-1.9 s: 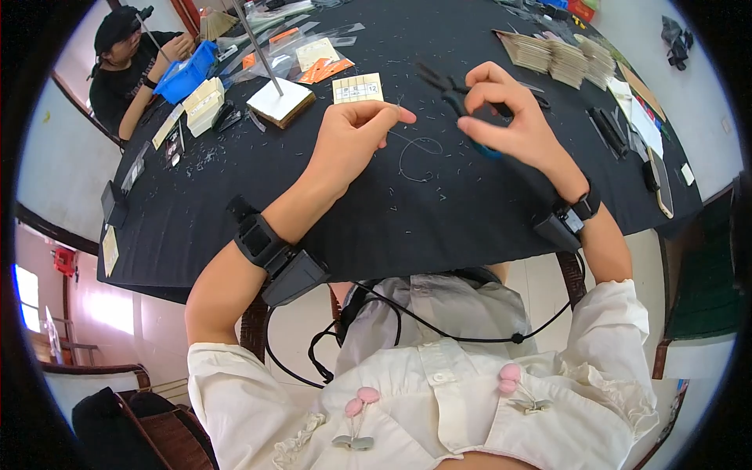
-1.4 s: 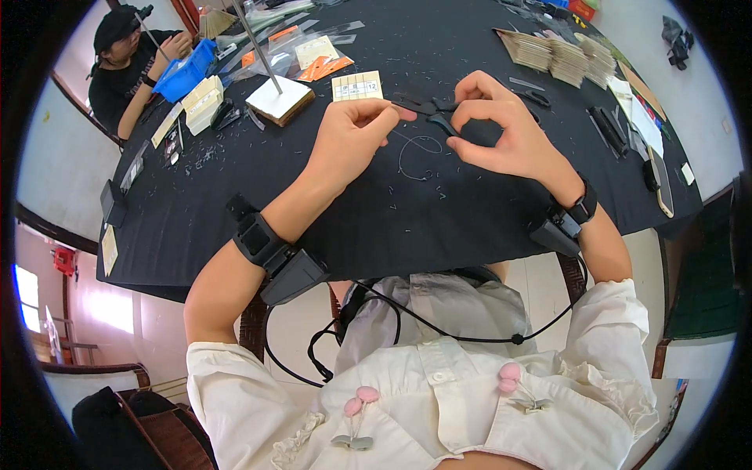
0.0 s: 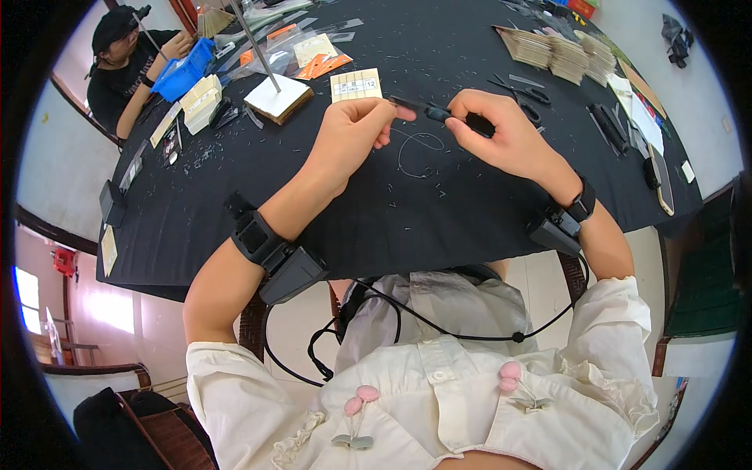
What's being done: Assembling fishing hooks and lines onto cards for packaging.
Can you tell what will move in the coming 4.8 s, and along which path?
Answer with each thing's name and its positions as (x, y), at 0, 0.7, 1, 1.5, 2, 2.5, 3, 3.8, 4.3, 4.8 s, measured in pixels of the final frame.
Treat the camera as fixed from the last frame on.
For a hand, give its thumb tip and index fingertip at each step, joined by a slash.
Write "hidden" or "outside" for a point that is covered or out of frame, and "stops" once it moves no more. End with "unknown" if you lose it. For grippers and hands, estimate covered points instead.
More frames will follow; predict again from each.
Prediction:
pliers with black and blue handles: (444, 115) (440, 118) (442, 126) (444, 128) (447, 128) (448, 126) (460, 108) (445, 119) (441, 124) (442, 127)
right hand: (450, 126)/(470, 125) (443, 126)/(462, 140) (445, 117)/(455, 144) (449, 111)/(456, 141) (451, 108)/(465, 139) (453, 107)/(470, 137) (468, 114)/(464, 122) (450, 151)/(460, 137) (446, 125)/(455, 142) (446, 114)/(455, 142)

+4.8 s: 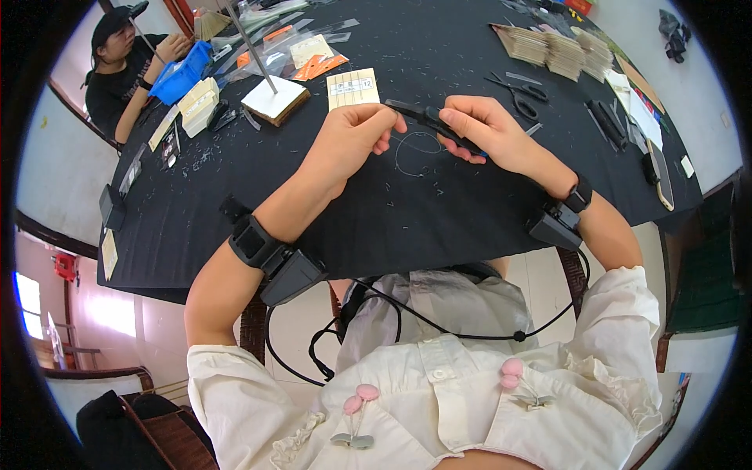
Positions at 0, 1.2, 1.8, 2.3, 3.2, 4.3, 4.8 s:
pliers with black and blue handles: (438, 125) (476, 99) stops
black scissors: (518, 92) (518, 92) (522, 93) (491, 62) (453, 109) stops
left hand: (394, 115)/(402, 131) (399, 113)/(410, 125) (406, 114)/(418, 130) (412, 108)/(422, 120) (412, 113)/(424, 120) stops
right hand: (443, 112)/(453, 140) (473, 100)/(483, 101) (524, 101)/(540, 90) (502, 92)/(502, 65) (467, 130)/(479, 101) (468, 141)/(485, 114) (466, 139)/(488, 109)

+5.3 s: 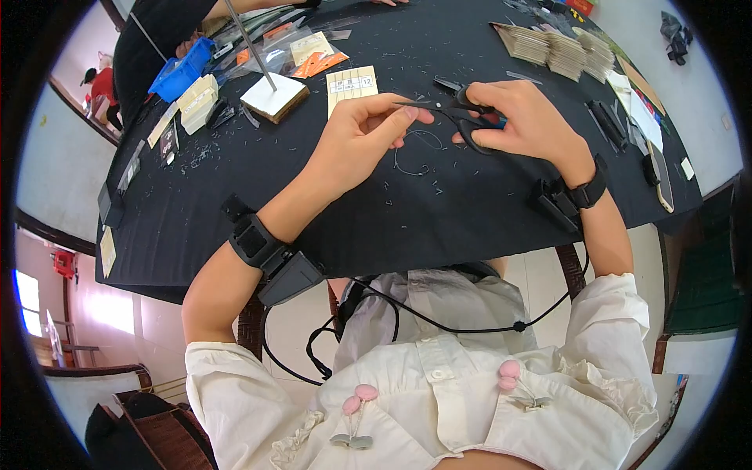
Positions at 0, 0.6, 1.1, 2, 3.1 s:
black scissors: (450, 110) (482, 88) (455, 109) (449, 110) (448, 112)
right hand: (470, 134)/(485, 108) (470, 105)/(501, 101) (465, 137)/(479, 103) (471, 133)/(487, 108) (473, 134)/(484, 110)

